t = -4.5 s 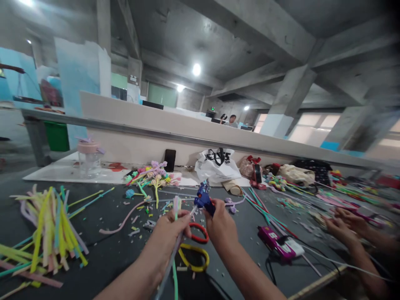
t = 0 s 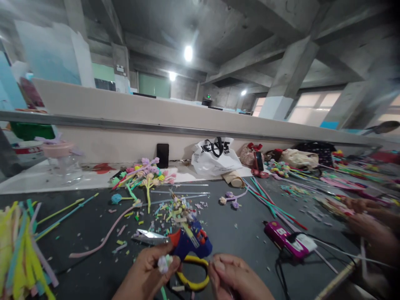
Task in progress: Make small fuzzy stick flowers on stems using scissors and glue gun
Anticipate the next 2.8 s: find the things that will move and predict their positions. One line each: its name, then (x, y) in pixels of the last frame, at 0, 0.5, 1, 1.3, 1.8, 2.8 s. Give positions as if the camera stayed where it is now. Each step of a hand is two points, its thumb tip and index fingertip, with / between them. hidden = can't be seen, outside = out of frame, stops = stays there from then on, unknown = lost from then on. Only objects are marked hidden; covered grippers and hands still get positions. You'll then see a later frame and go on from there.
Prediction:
blue hot glue gun: hidden hidden hidden (186, 228) (194, 227) (193, 219)
pastel fuzzy stick flower with green stem: hidden hidden hidden (162, 241) (173, 233) (143, 216)
long translucent glue stick: hidden (214, 258) (217, 263) (218, 265) (224, 246) (232, 215)
right hand: (214, 261)/(214, 286) (211, 261)/(215, 277) (212, 256)/(211, 272) (215, 243)/(202, 250) unknown

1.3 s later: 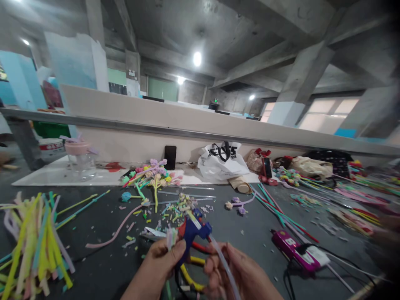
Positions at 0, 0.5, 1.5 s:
blue hot glue gun: (194, 229) (202, 229) (201, 221)
pastel fuzzy stick flower with green stem: (171, 240) (181, 233) (153, 215)
long translucent glue stick: (226, 268) (231, 250) (240, 220)
left hand: (187, 242)/(186, 252) (197, 237)/(197, 247) (157, 217)/(159, 226)

